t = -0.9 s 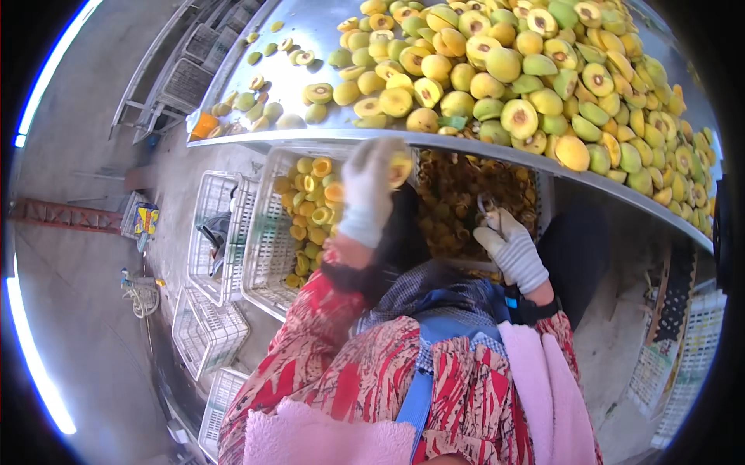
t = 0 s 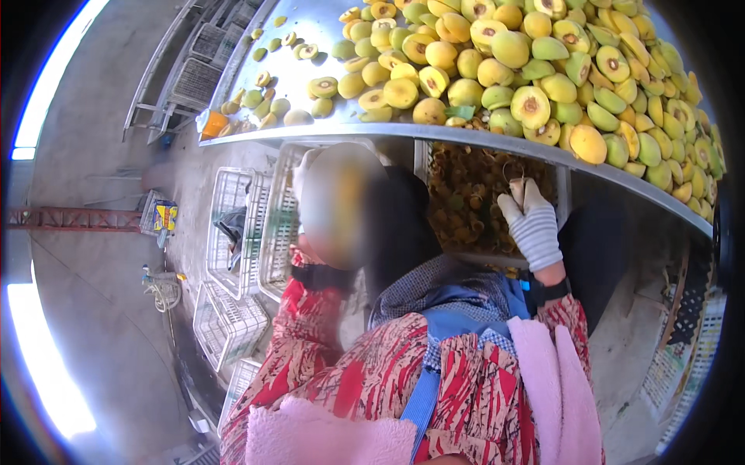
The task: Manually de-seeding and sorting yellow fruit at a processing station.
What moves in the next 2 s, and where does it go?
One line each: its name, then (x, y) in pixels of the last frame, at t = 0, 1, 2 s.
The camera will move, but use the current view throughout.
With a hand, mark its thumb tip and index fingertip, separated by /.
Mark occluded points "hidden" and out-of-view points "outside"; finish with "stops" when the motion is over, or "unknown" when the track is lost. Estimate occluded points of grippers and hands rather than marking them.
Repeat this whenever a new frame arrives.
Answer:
small metal pitting knife: (517, 188) (456, 206) (470, 222)
yellow peach half: (374, 100) (439, 181) (469, 197)
left hand: (332, 148)/(330, 148) (409, 155)/(443, 143) (459, 161)/(482, 181)
right hand: (501, 197)/(512, 191) (450, 222)/(452, 224) (484, 218)/(478, 247)

